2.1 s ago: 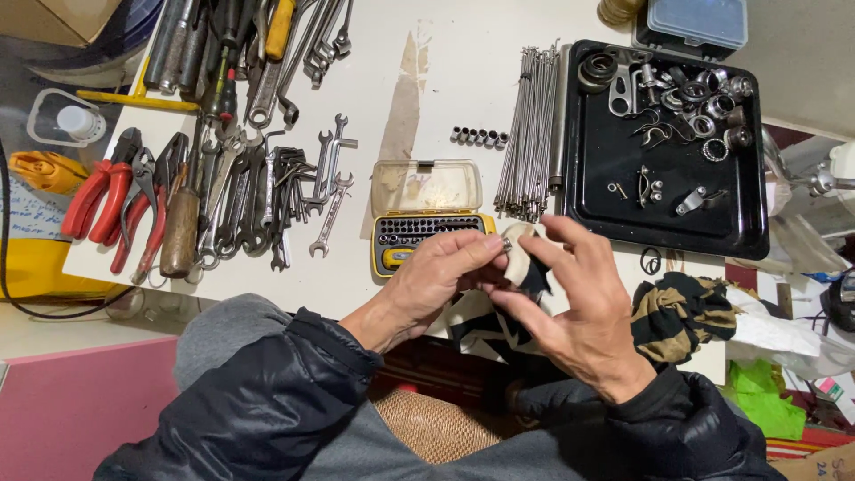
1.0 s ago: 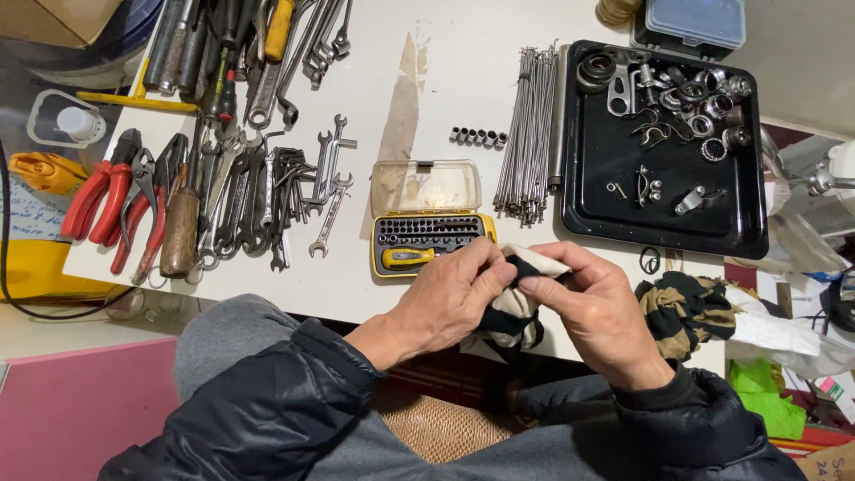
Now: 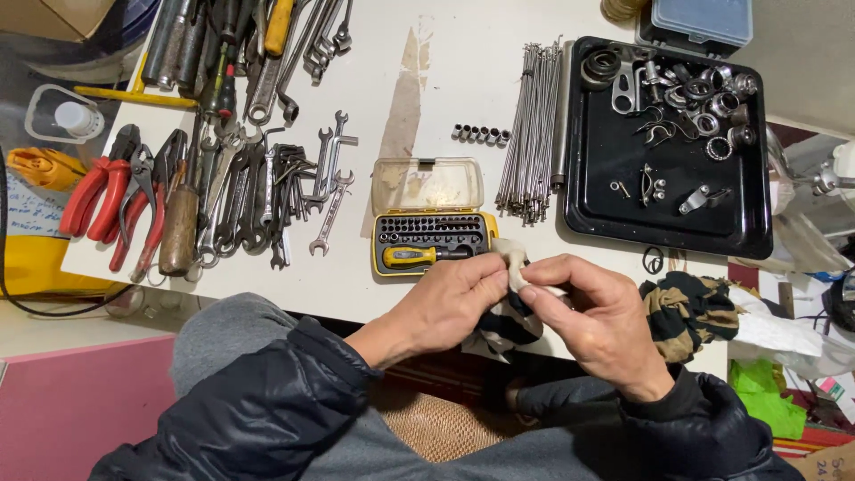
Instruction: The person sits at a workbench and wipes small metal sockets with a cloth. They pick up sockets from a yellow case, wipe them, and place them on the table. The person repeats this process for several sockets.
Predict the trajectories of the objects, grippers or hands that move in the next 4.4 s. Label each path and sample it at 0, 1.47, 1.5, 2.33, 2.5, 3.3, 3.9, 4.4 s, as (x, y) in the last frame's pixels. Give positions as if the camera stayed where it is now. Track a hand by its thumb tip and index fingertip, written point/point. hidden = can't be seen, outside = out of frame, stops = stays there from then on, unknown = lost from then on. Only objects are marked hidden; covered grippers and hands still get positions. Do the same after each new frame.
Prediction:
left hand: (509, 272)/(497, 295) (512, 281)/(512, 273) (512, 280)/(512, 274) (518, 281)/(506, 293) (509, 269)/(498, 297) (501, 255)/(497, 275) (498, 243)/(500, 276) (503, 256)/(499, 283)
right hand: (528, 293)/(523, 277) (527, 283)/(534, 278) (526, 283)/(533, 279) (528, 292)/(536, 292) (515, 301)/(520, 288) (516, 282)/(514, 273) (529, 283)/(521, 267) (515, 285)/(509, 264)

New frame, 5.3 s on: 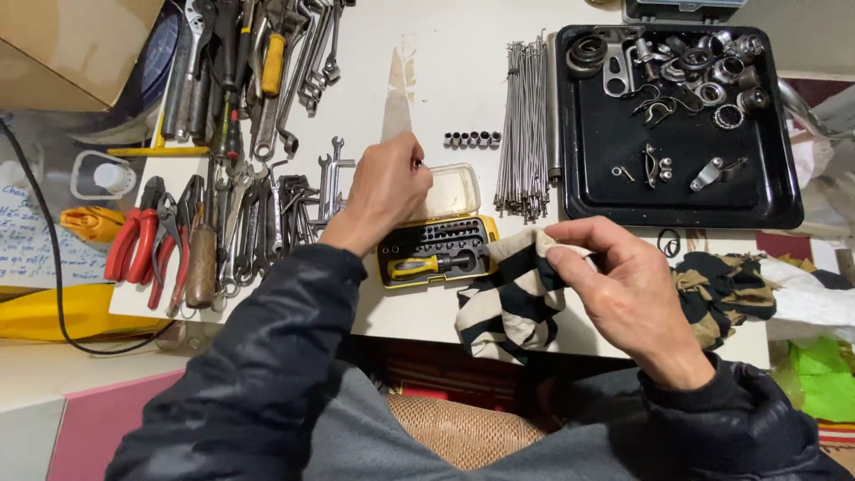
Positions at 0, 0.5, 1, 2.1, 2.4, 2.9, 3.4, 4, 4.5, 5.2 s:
black and cream striped cloth: (514, 299) (516, 290) (514, 287) (513, 297) (493, 313) (521, 281) stops
left hand: (419, 172)/(418, 161) (415, 147)/(420, 144) (422, 142)/(427, 138) (437, 165)/(431, 141) (396, 217)/(400, 196) (390, 288)/(381, 226) (389, 277)/(384, 230) (379, 270)/(378, 240) (385, 276)/(381, 238) (390, 274)/(383, 239)
right hand: (555, 256)/(546, 230) (564, 252)/(554, 236) (563, 256)/(554, 239) (577, 255)/(569, 256) (511, 269)/(512, 254) (409, 260)/(412, 253) (392, 256)/(405, 250) (400, 256)/(417, 245) (395, 259)/(411, 244) (390, 252)/(414, 240)

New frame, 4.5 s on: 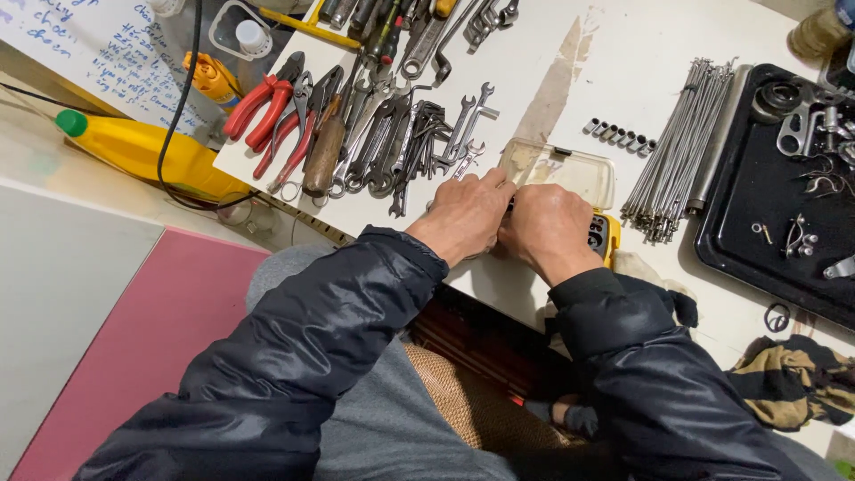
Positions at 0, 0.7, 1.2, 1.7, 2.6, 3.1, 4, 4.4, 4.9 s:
black and cream striped cloth: (649, 291) (649, 291) (649, 291) (649, 291) (649, 291) (651, 311) (646, 326) (642, 311) (656, 329)
small metal socket: hidden hidden hidden (653, 245) (676, 233) (683, 236) hidden hidden hidden
left hand: (488, 237)/(502, 199) (490, 237)/(501, 200) (497, 248)/(506, 199) (631, 233)/(646, 213) (673, 221)/(668, 236) (681, 218)/(662, 249) (687, 271)/(672, 282) (686, 271)/(659, 291) (711, 275)/(707, 279)
right hand: (507, 225)/(525, 216) (508, 216)/(530, 214) (523, 221)/(540, 218) (667, 253)/(669, 241) (645, 313)/(689, 293) (759, 300)/(758, 291) (687, 294)/(698, 271) (680, 302)/(689, 292) (693, 305)/(709, 302)

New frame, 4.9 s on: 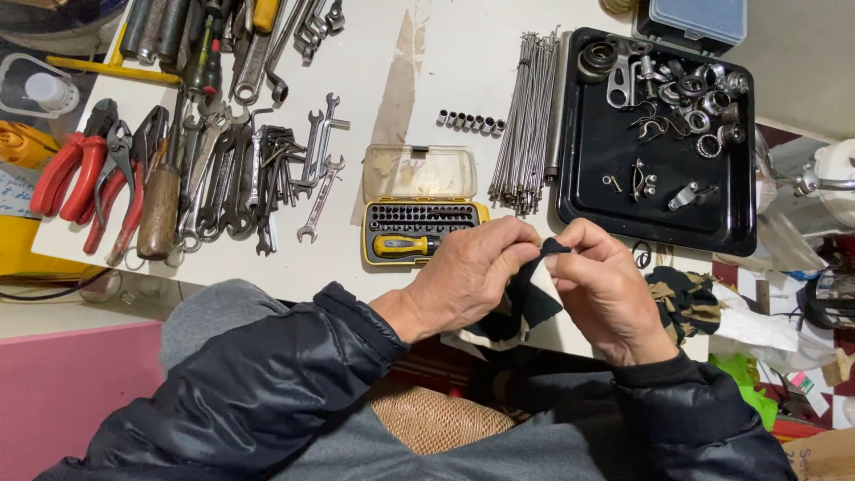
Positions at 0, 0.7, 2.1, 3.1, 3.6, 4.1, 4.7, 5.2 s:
black and cream striped cloth: (521, 299) (498, 288) (492, 290) (500, 278) (491, 299) (497, 303) (495, 300) (501, 311)
left hand: (537, 243)/(539, 246) (531, 216)/(527, 242) (521, 246)/(517, 263) (516, 258)/(503, 276) (527, 243)/(505, 278) (521, 251)/(529, 241) (513, 245)/(503, 268) (521, 256)/(509, 267)
right hand: (545, 268)/(557, 261) (537, 254)/(547, 217) (532, 262)/(531, 240) (527, 271)/(526, 267) (528, 271)/(536, 262) (537, 256)/(547, 249) (529, 268)/(528, 245) (534, 269)/(533, 255)

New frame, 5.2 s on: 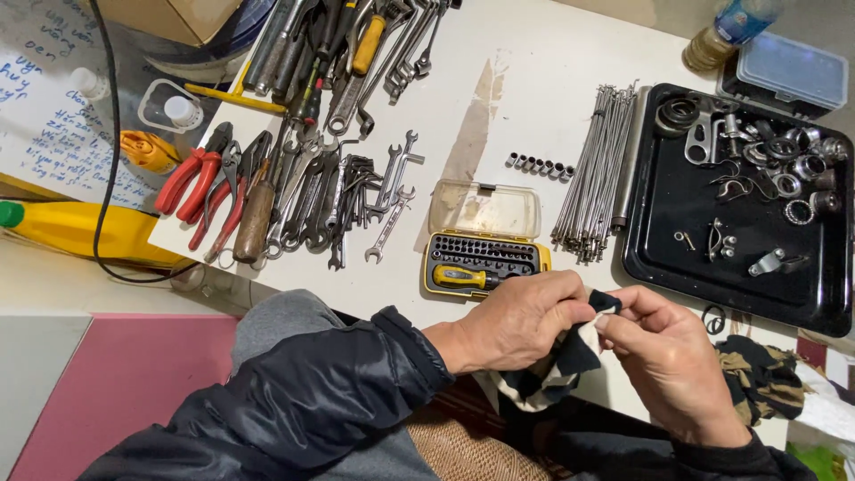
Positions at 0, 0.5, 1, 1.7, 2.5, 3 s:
black and cream striped cloth: (554, 358) (535, 355) (552, 340) (550, 358) (548, 344) (553, 344)
small metal socket: hidden hidden (585, 279) (568, 311) hidden hidden
left hand: (588, 308)/(574, 316) (583, 294)/(563, 329) (577, 277)/(585, 285) (573, 290)/(563, 325) (533, 227)/(537, 215) (485, 158)/(489, 157)
right hand: (598, 321)/(598, 307) (590, 325)/(589, 312) (615, 299)/(613, 282) (585, 329)/(576, 309) (598, 332)/(589, 308) (601, 346)/(598, 347)

